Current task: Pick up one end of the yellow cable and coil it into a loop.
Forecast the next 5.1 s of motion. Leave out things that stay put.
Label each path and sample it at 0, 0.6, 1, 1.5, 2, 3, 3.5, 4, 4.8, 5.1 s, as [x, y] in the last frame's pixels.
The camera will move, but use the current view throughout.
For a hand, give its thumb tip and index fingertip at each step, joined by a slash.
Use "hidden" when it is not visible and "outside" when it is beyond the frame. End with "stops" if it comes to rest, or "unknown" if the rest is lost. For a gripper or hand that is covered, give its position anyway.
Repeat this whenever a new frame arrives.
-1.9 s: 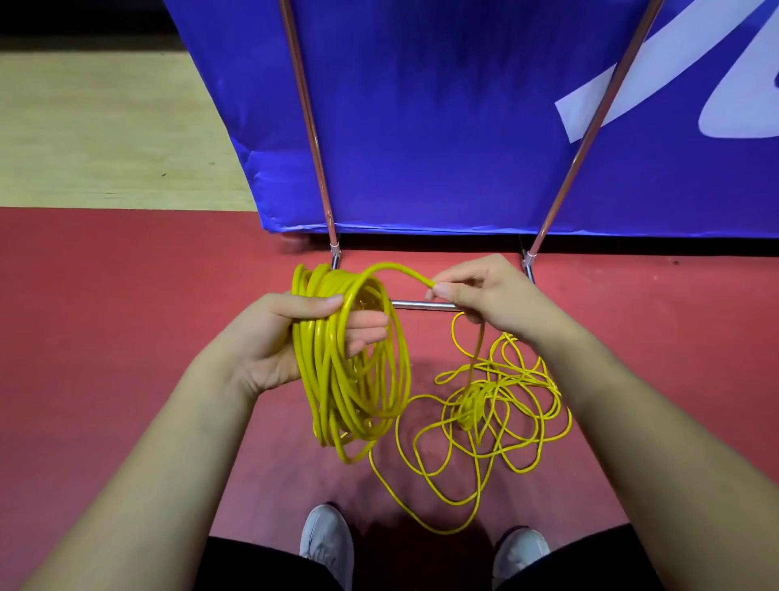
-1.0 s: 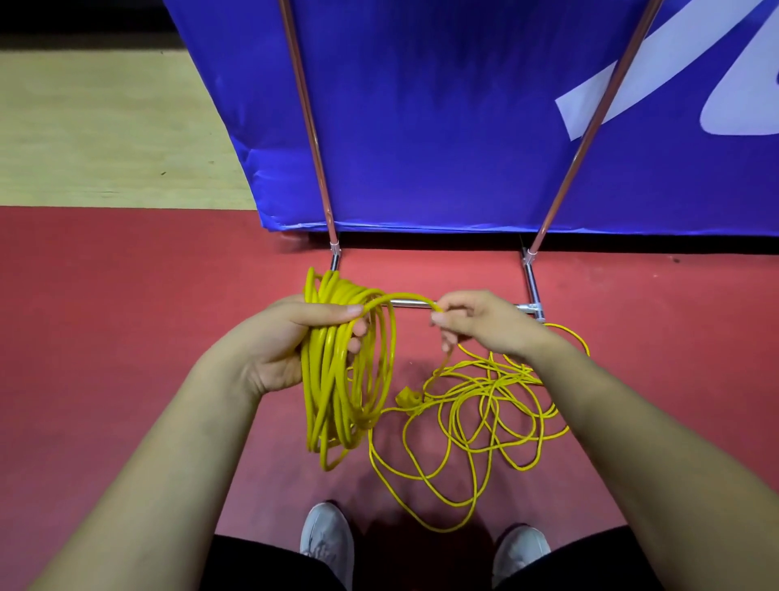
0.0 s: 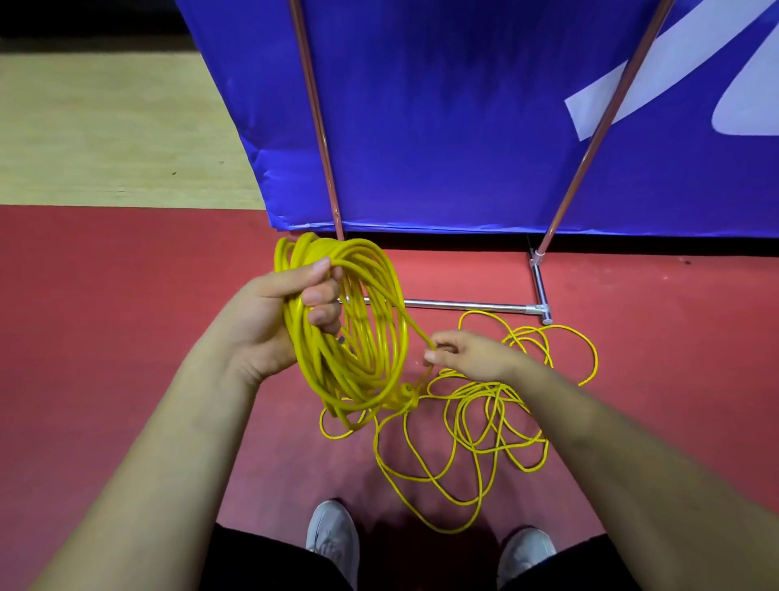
yellow extension cable: [344, 329] [325, 334] [345, 330] [347, 324] [314, 301] [333, 345] [369, 374] [367, 383] [363, 357] [391, 355]
left hand: [333, 266]/[342, 276] [324, 267]/[330, 277] [329, 262]/[342, 271] [320, 250]/[330, 265] [320, 241]/[323, 245] [361, 311]/[355, 305] [392, 366]/[395, 353] [360, 392]/[355, 399] [361, 358]/[376, 316] [376, 355]/[399, 314]
right hand: [427, 359]/[434, 367] [476, 243]/[468, 263] [467, 274]/[458, 285] [460, 300]/[464, 322] [439, 326]/[443, 327] [427, 314]/[437, 323] [397, 330]/[405, 333] [393, 406]/[366, 315] [452, 308]/[443, 308] [420, 285]/[410, 283]

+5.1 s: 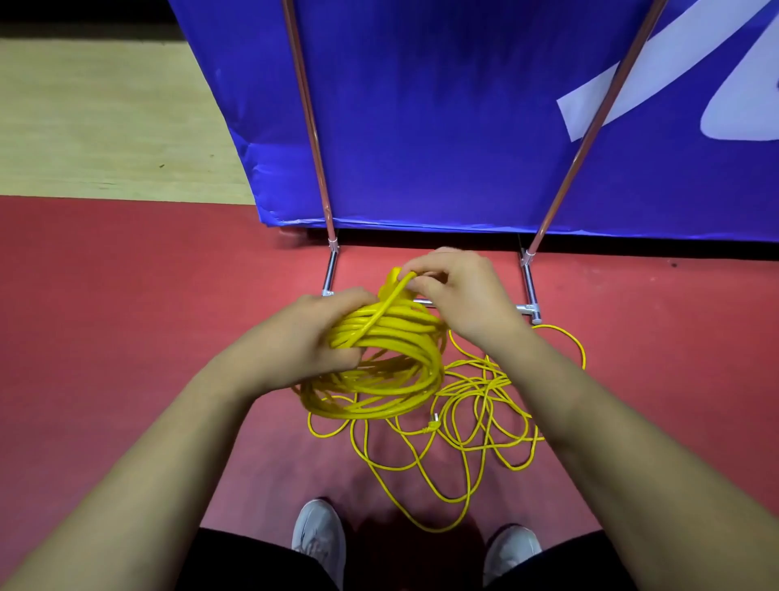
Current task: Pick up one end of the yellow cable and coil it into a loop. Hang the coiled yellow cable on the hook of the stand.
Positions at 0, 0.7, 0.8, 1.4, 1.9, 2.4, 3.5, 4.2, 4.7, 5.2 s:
yellow extension cable: [377, 353] [372, 354] [374, 354] [356, 325] [362, 339] [363, 334] [339, 320] [352, 336] [368, 346] [411, 344]
left hand: [362, 353]/[386, 312] [372, 321]/[358, 303] [373, 319]/[360, 303] [348, 292]/[331, 283] [364, 307]/[347, 294] [355, 290]/[339, 279] [335, 290]/[305, 272] [349, 322]/[360, 279] [376, 333]/[379, 287] [385, 344]/[389, 303]
right hand: [409, 283]/[399, 281] [398, 280]/[386, 269] [392, 295]/[384, 272] [362, 317]/[388, 279] [370, 310]/[386, 301] [374, 319]/[372, 293] [393, 302]/[395, 278] [471, 256]/[465, 253] [394, 333]/[389, 309] [445, 282]/[449, 244]

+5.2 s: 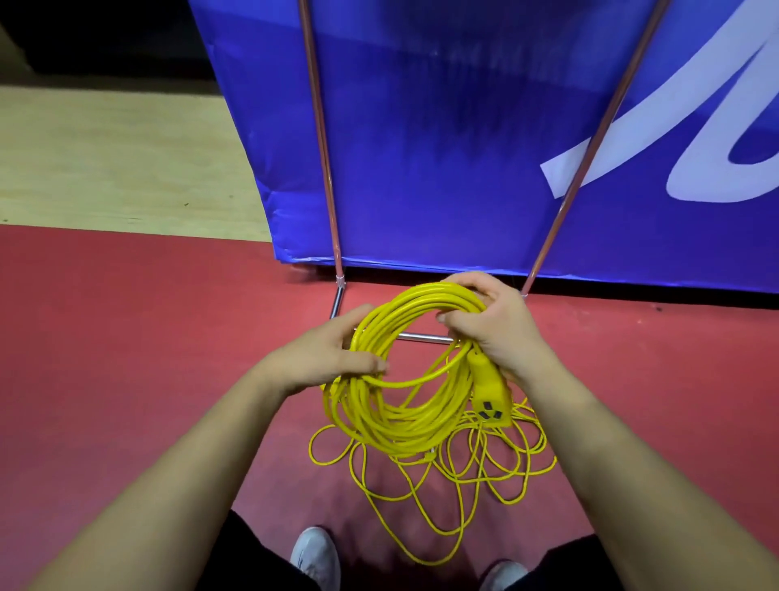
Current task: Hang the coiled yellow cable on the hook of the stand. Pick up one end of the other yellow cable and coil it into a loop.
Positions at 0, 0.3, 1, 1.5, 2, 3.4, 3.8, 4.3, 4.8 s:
yellow extension cable: [408, 369] [404, 279] outside outside outside hidden hidden hidden hidden
yellow extension cable: [465, 453] [465, 453] [465, 453] [465, 453] [465, 453] [465, 453] [465, 453] [461, 419] [446, 405]
left hand: [387, 368]/[391, 335] [372, 259]/[378, 217] outside outside outside [395, 356]/[388, 359] [351, 394]/[351, 393] [334, 395]/[338, 387] [352, 372]/[354, 367]
right hand: [436, 319]/[440, 289] [448, 241]/[463, 170] outside outside outside [465, 352]/[473, 351] [408, 412]/[413, 413] [353, 415]/[354, 416] [370, 355]/[365, 354]

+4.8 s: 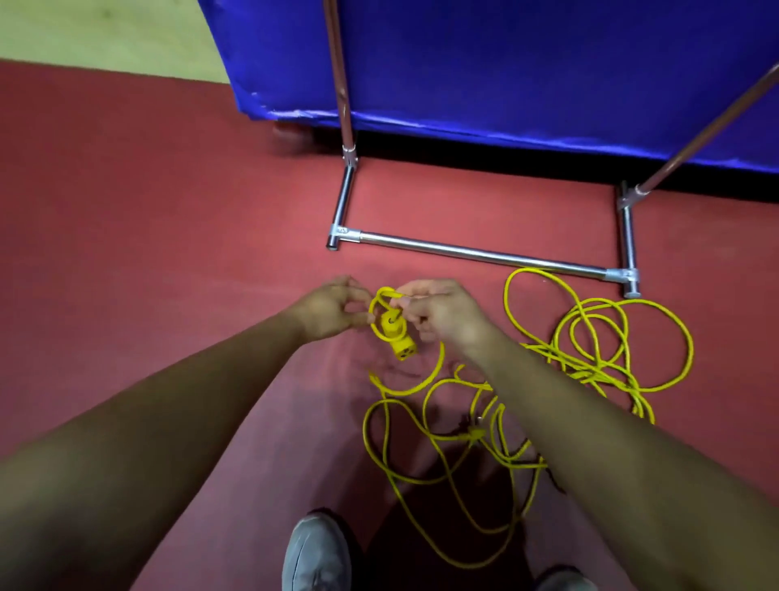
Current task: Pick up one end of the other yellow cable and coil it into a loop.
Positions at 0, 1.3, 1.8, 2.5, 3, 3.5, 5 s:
yellow extension cable: [523, 390] outside outside outside outside outside outside
right hand: [402, 307]/[394, 307] outside unknown

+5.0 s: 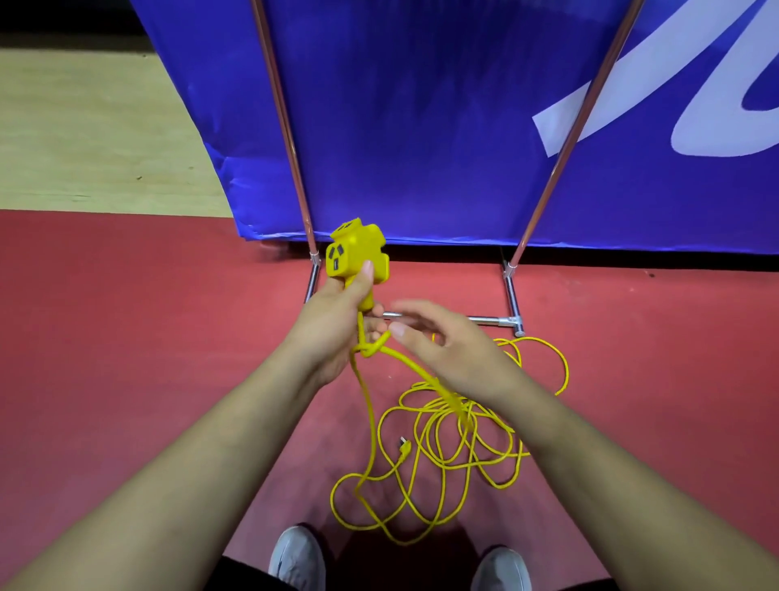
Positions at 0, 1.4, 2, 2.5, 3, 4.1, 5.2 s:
yellow extension cable: [448, 426] [415, 431] [407, 410] [399, 410] [415, 395] [464, 403] [465, 442]
left hand: [368, 260]/[378, 273] [304, 256]/[327, 278] [308, 359]/[313, 367] [310, 414]/[308, 431] [290, 364]/[287, 354] [375, 483]/[371, 469] [428, 322]/[413, 343]
right hand: [387, 330]/[385, 317] [367, 347]/[381, 373] [383, 320]/[367, 331] [337, 325]/[332, 328] [300, 422]/[307, 437] [411, 473]/[395, 453] [424, 340]/[423, 319]

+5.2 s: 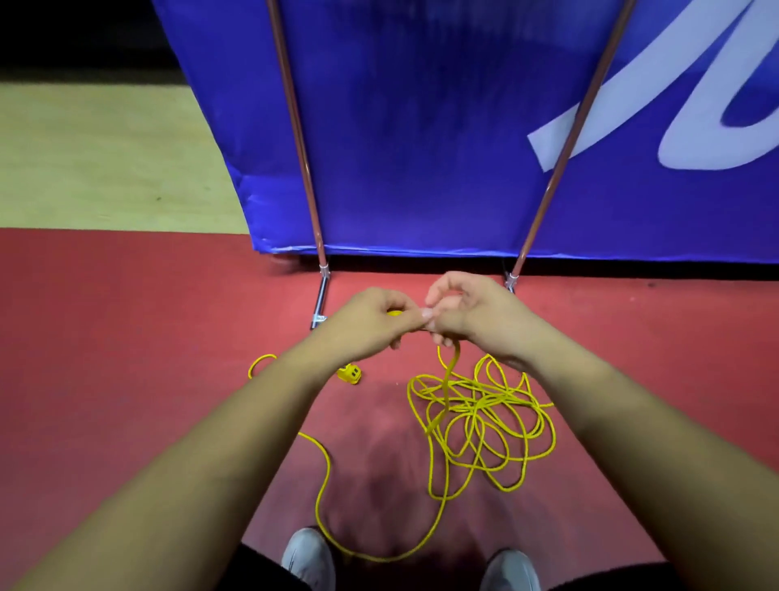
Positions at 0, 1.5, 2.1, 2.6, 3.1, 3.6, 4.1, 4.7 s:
yellow extension cable: [469, 417] [496, 405] [491, 415] [497, 407] [481, 408] [485, 417] stops
left hand: [433, 310]/[420, 329] [356, 286]/[367, 292] [416, 318]/[418, 338] [416, 306]/[416, 331] [340, 239]/[353, 258] [400, 317]/[408, 341] [393, 311]/[405, 332] [396, 316]/[403, 330]
right hand: [431, 328]/[429, 307] [509, 260]/[494, 269] [442, 330]/[438, 278] [482, 273]/[479, 279] [500, 339]/[506, 348] [440, 383]/[440, 389] [471, 318]/[459, 325] [435, 347]/[452, 338]

